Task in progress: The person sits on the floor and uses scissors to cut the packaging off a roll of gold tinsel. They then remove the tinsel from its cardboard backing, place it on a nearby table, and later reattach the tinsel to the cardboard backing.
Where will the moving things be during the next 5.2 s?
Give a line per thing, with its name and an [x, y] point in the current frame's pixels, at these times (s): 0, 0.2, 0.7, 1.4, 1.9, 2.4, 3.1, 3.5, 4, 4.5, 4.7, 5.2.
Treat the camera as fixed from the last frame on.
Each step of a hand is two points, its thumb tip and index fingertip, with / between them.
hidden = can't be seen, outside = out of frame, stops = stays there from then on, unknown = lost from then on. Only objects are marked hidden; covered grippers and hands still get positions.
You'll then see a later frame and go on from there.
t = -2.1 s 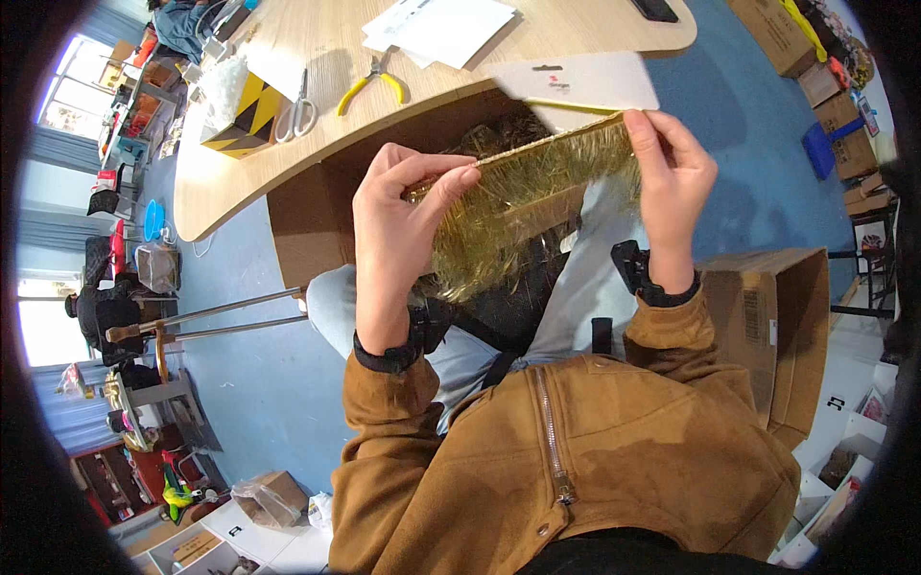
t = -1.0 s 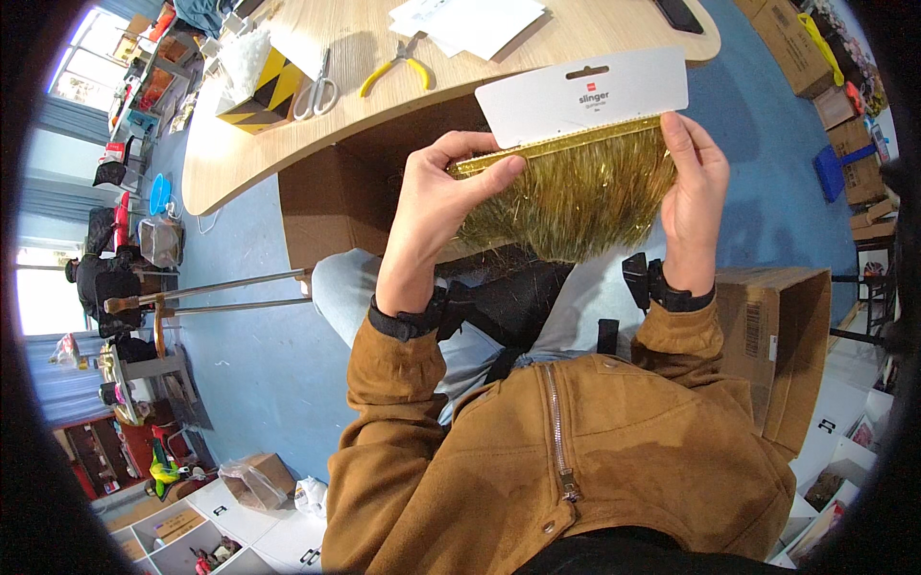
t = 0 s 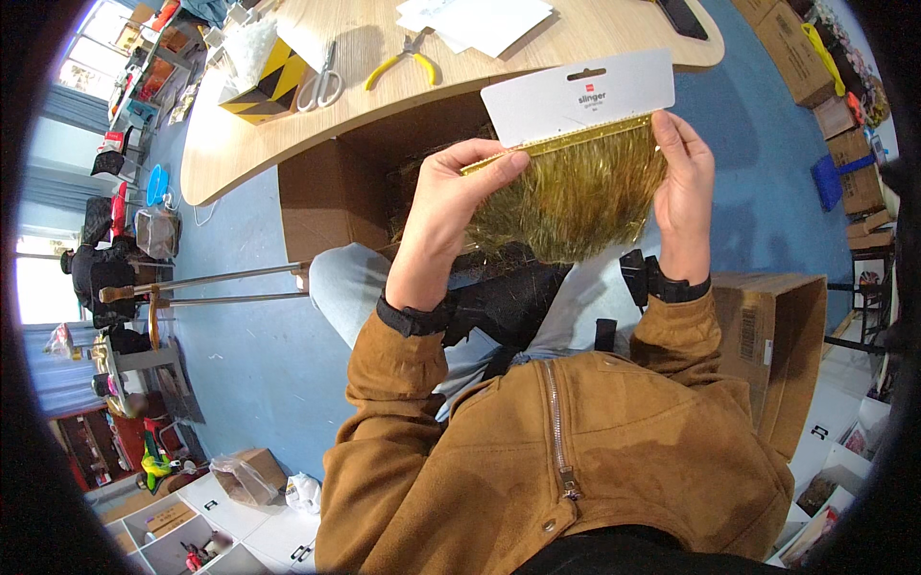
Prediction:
gold tinsel fringe garland: [568, 190] [574, 200] [549, 218] [576, 184] [574, 195] [571, 202] [553, 219] [558, 212] [570, 204] [570, 208] [569, 210] [545, 217]
white cardboard backing card: [580, 98] [568, 102] [530, 118] [587, 100] [588, 103] [581, 110] [553, 122] [540, 121] [585, 107] [579, 114] [574, 117] [533, 117]
left hand: [522, 161]/[519, 161] [524, 163]/[520, 169] [556, 180]/[556, 159] [482, 173]/[478, 162] [493, 165]/[484, 161] [519, 170]/[511, 166] [551, 186]/[546, 168] [531, 180]/[536, 165] [501, 175]/[491, 165] [508, 180]/[496, 169] [513, 180]/[502, 180] [548, 183]/[546, 165]
right hand: [661, 119]/[647, 112] [634, 112]/[625, 109] [568, 169]/[567, 153] [670, 130]/[660, 119] [670, 135]/[661, 123] [668, 137]/[655, 126] [567, 182]/[576, 149] [606, 160]/[601, 152] [669, 138]/[660, 128] [664, 139]/[656, 129] [655, 134]/[643, 126] [562, 179]/[565, 155]

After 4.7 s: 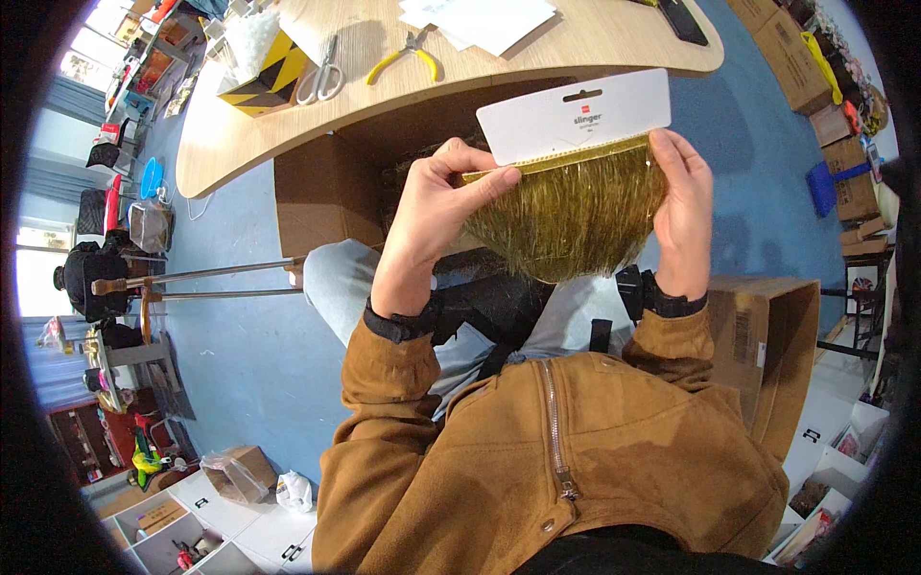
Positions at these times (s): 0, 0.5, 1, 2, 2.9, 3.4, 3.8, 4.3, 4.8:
gold tinsel fringe garland: [568, 208] [545, 215] [545, 198] [559, 206] [534, 227] [539, 215] [552, 193] [558, 202] [561, 208]
white cardboard backing card: [576, 116] [536, 115] [570, 104] [561, 111] [533, 118] [511, 120] [574, 104] [578, 115] [558, 113]
left hand: [514, 177]/[503, 177] [549, 181]/[547, 163] [484, 167]/[480, 157] [509, 167]/[501, 167] [527, 177]/[522, 162] [526, 174]/[522, 160] [474, 173]/[470, 158] [503, 179]/[486, 159] [510, 169]/[505, 172]
right hand: [655, 135]/[643, 128] [563, 177]/[566, 154] [633, 140]/[631, 135] [634, 135]/[628, 119] [542, 178]/[554, 142] [573, 161]/[573, 149] [647, 138]/[640, 131] [657, 145]/[651, 134] [628, 128]/[618, 124]

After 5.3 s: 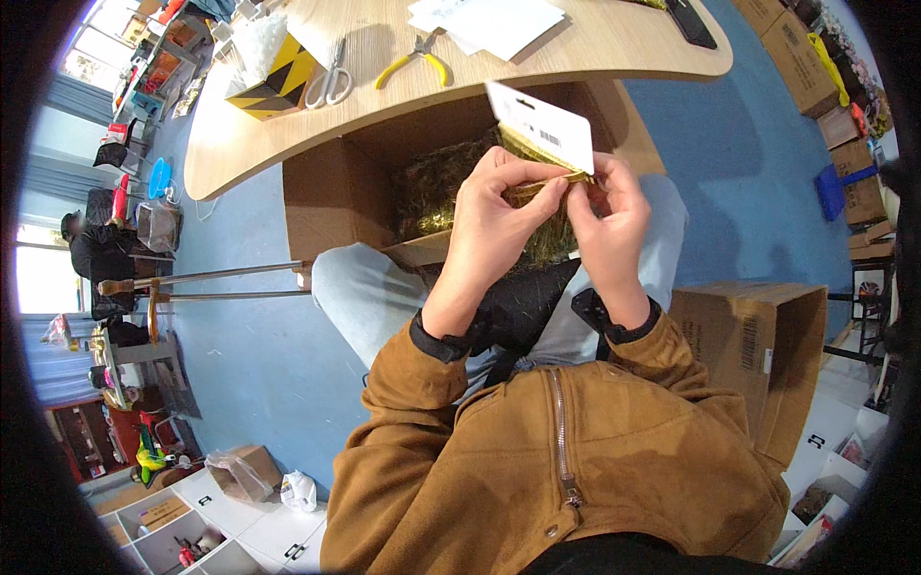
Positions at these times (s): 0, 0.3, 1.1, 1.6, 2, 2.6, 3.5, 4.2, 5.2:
gold tinsel fringe garland: [547, 230] [553, 211] [565, 225] [568, 229] [535, 230] [537, 253] [555, 214] [578, 228] [536, 241]
white cardboard backing card: [543, 128] [564, 122] [579, 131] [577, 133] [573, 139] [545, 145] [584, 124] [579, 133] [567, 128]
left hand: [555, 185]/[557, 172] [508, 181]/[501, 170] [507, 187]/[497, 173] [515, 194]/[507, 187] [526, 190]/[515, 185] [535, 197]/[526, 185] [483, 186]/[484, 172] [504, 190]/[491, 177] [539, 197]/[536, 182]
right hand: [571, 179]/[574, 157] [614, 165]/[618, 142] [648, 170]/[644, 143] [651, 171]/[642, 145] [569, 185]/[571, 166] [553, 190]/[557, 175] [640, 169]/[650, 145] [657, 175]/[658, 148] [550, 200]/[569, 167]

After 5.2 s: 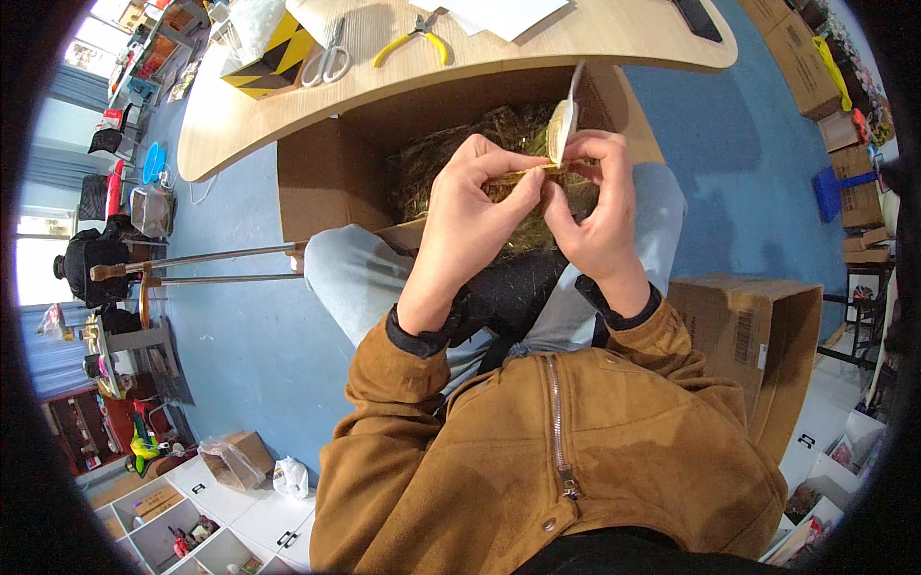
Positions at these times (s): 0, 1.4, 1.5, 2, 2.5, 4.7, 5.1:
gold tinsel fringe garland: [535, 223] [568, 218] [569, 219] [527, 225] [535, 226] [542, 206] [532, 238]
white cardboard backing card: [570, 109] [580, 120] [578, 117] [562, 123] [542, 115] [540, 108] [562, 104]
left hand: [539, 178]/[536, 163] [503, 167]/[497, 160] [505, 167]/[499, 162] [525, 175]/[514, 167] [533, 173]/[526, 167] [507, 168]/[495, 173] [534, 189]/[529, 177]
right hand: [551, 181]/[572, 148] [660, 169]/[651, 134] [655, 162]/[645, 128] [538, 177]/[544, 158] [551, 182]/[559, 158] [613, 150]/[619, 122] [546, 191]/[563, 149]

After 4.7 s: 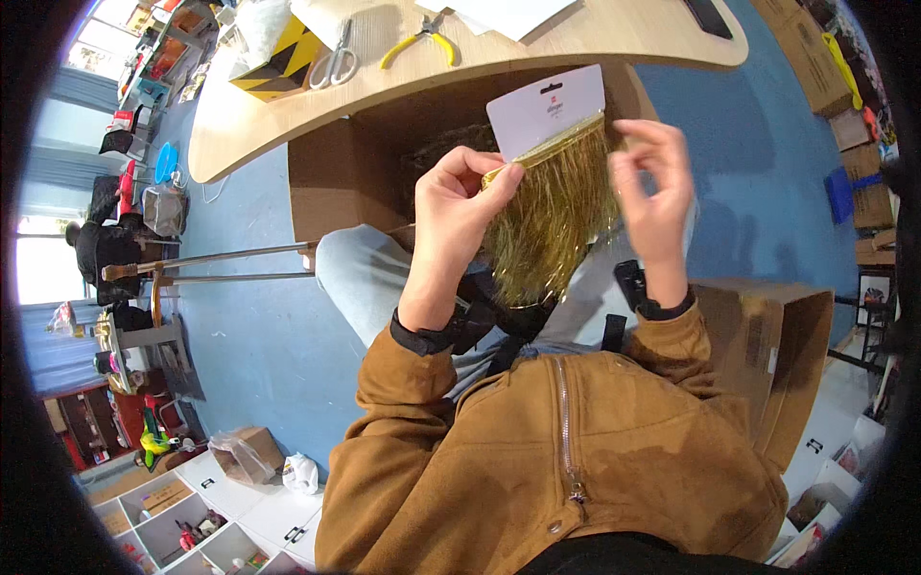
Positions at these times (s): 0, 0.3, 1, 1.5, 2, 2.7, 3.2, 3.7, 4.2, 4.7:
gold tinsel fringe garland: [550, 208] [540, 241] [555, 221] [570, 227] [578, 237] [576, 246] [568, 229] [534, 198] [525, 193] [529, 205]
white cardboard backing card: [547, 109] [569, 105] [579, 119] [586, 125] [596, 126] [588, 133] [564, 123] [513, 95] [512, 93] [523, 92]
left hand: [514, 170]/[503, 175] [542, 191]/[537, 179] [504, 176]/[499, 165] [498, 182]/[488, 172] [493, 179]/[493, 175] [514, 191]/[497, 188] [506, 174]/[485, 184] [477, 150]/[465, 163] [472, 149]/[459, 163] [482, 151]/[467, 163]
right hand: [622, 151]/[628, 122] [554, 193]/[570, 151] [632, 175]/[636, 140] [667, 175]/[657, 139] [682, 175]/[666, 130] [677, 179]/[649, 125] [644, 159]/[629, 131] [512, 243]/[512, 174] [585, 175]/[585, 164] [555, 144]/[549, 128]

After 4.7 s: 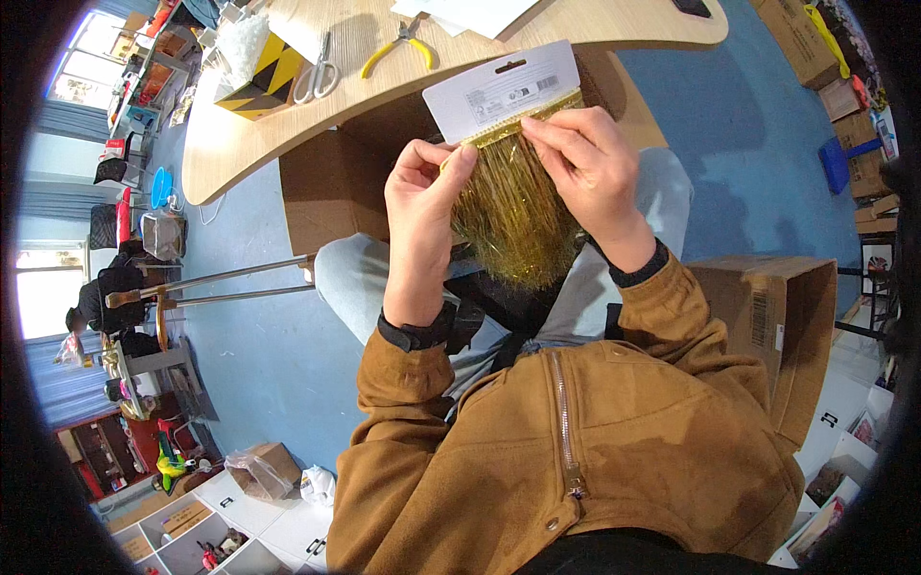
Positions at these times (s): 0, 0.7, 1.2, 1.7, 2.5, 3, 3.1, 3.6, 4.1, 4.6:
gold tinsel fringe garland: [518, 201] [514, 179] [511, 221] [520, 220] [557, 217] [562, 225] [563, 225] [573, 224] [575, 237] [544, 217]
white cardboard backing card: [502, 89] [477, 80] [512, 95] [509, 69] [557, 98] [564, 107] [565, 107] [573, 107] [570, 116] [534, 108]
left hand: [466, 151]/[453, 165] [443, 143]/[432, 157] [499, 169]/[491, 164] [523, 180]/[518, 167] [452, 165]/[456, 168] [474, 190]/[462, 182] [470, 187]/[462, 185] [478, 191]/[470, 183] [486, 197]/[472, 197] [479, 169]/[470, 175]
right hand: [539, 139]/[530, 123] [618, 174]/[621, 165] [527, 178]/[529, 137] [530, 172]/[544, 136] [652, 155]/[642, 109] [670, 148]/[644, 92] [670, 148]/[646, 94] [677, 148]/[647, 95] [676, 150]/[643, 115] [640, 132]/[635, 103]

